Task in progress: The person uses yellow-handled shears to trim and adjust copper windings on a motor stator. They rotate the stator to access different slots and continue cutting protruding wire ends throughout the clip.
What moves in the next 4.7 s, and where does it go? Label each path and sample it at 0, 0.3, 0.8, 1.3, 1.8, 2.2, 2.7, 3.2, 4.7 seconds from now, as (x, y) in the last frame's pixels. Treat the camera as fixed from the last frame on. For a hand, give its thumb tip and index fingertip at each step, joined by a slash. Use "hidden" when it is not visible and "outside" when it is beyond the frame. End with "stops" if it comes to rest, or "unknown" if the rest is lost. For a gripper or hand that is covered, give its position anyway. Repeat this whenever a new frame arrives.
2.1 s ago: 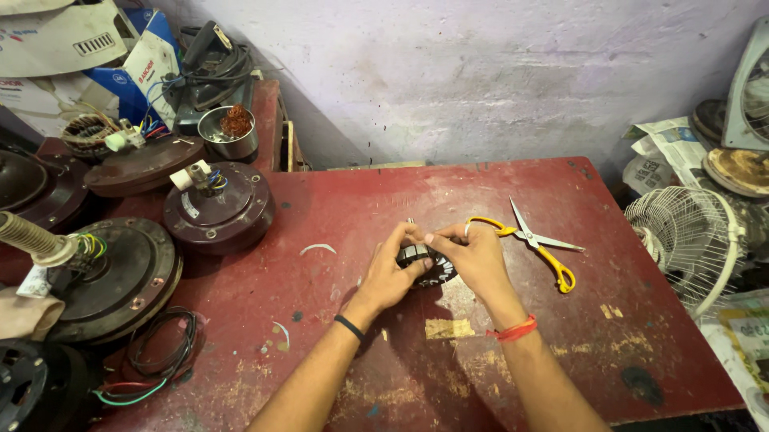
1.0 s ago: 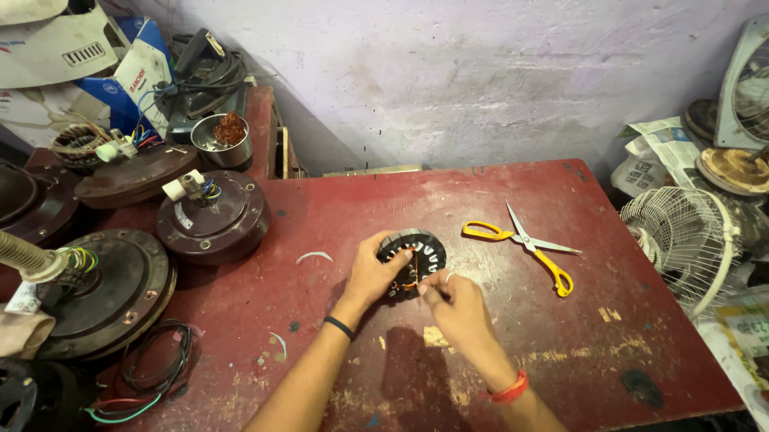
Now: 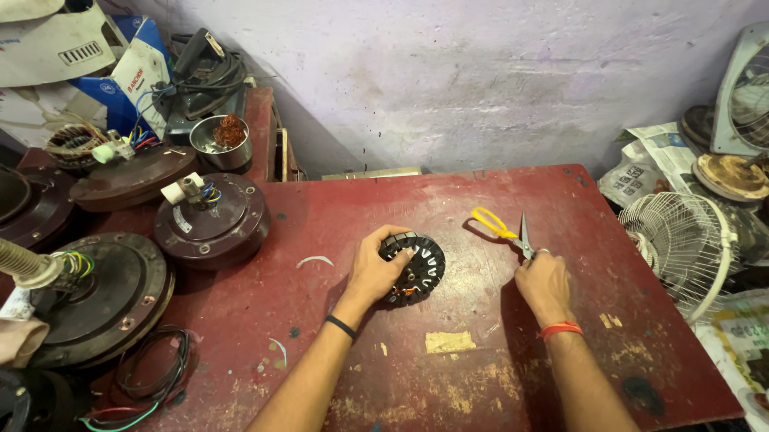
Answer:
black motor stator with copper windings: (412, 266) (413, 265) (407, 266) (411, 265) (408, 266) (425, 287) (412, 288) (408, 290) (420, 265)
yellow-handled shears: (526, 250) (516, 218) (471, 229) (444, 213) (427, 263) (529, 243) (484, 277) (490, 255) (507, 275)
left hand: (411, 251)/(407, 237) (409, 251)/(409, 235) (404, 252)/(407, 235) (409, 253)/(408, 237) (406, 257)/(410, 236) (419, 291)/(431, 269) (430, 294)/(412, 248) (414, 296)/(431, 259) (406, 237)/(393, 243)
right hand: (527, 262)/(535, 259) (521, 234)/(514, 231) (457, 230)/(450, 234) (428, 223)/(430, 226) (423, 264)/(423, 261) (518, 235)/(510, 244) (464, 277)/(450, 281) (472, 251)/(469, 252) (487, 280)/(490, 285)

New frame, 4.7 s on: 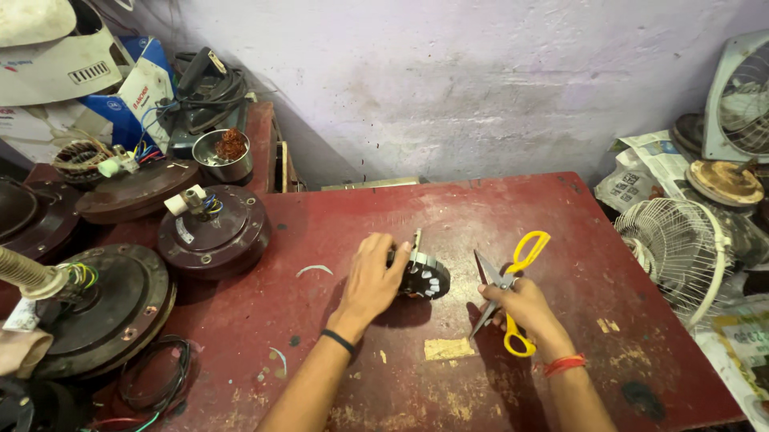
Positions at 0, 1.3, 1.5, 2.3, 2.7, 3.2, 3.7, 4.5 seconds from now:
black motor stator with copper windings: (419, 275) (421, 256) (425, 259) (428, 265) (427, 262) (427, 263) (429, 265) (445, 269)
yellow-handled shears: (505, 283) (447, 286) stops
left hand: (405, 247)/(393, 253) (421, 257)/(414, 232) (420, 262)/(421, 233) (427, 266)/(437, 241) (422, 259)/(431, 226) (418, 245)/(413, 228) (425, 253)/(420, 225) (437, 276)/(449, 249)
right hand: (486, 289)/(489, 294) (409, 305)/(408, 302) (418, 314)/(419, 315) (433, 249)/(436, 248) (430, 238)/(430, 239) (420, 309)/(414, 318) (446, 237)/(437, 247) (482, 239)/(473, 242)

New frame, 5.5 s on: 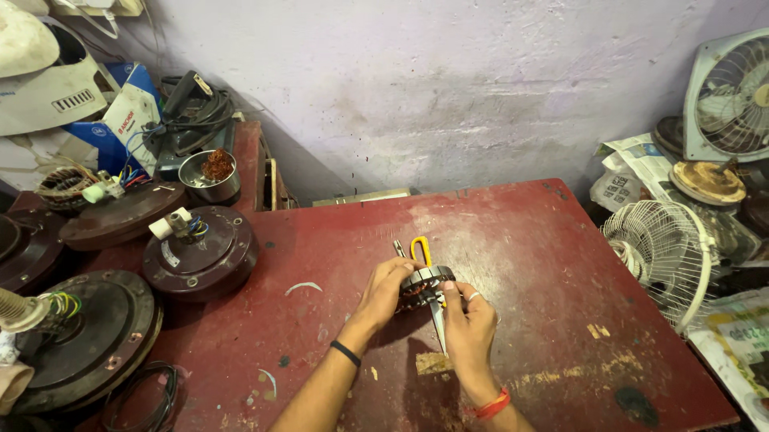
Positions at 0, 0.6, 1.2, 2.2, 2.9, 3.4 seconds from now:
black motor stator with copper windings: (425, 287) (424, 286) (417, 279) (413, 277) (420, 275) (425, 286)
left hand: (407, 267)/(420, 271) (424, 291)/(418, 274) (415, 274)/(410, 255) (414, 278)/(406, 254) (414, 272)/(409, 257) (426, 284)/(414, 270)
right hand: (450, 286)/(441, 288) (423, 325)/(423, 332) (388, 365)/(386, 358) (421, 333)/(433, 342) (422, 287)/(419, 288) (424, 335)/(419, 331)

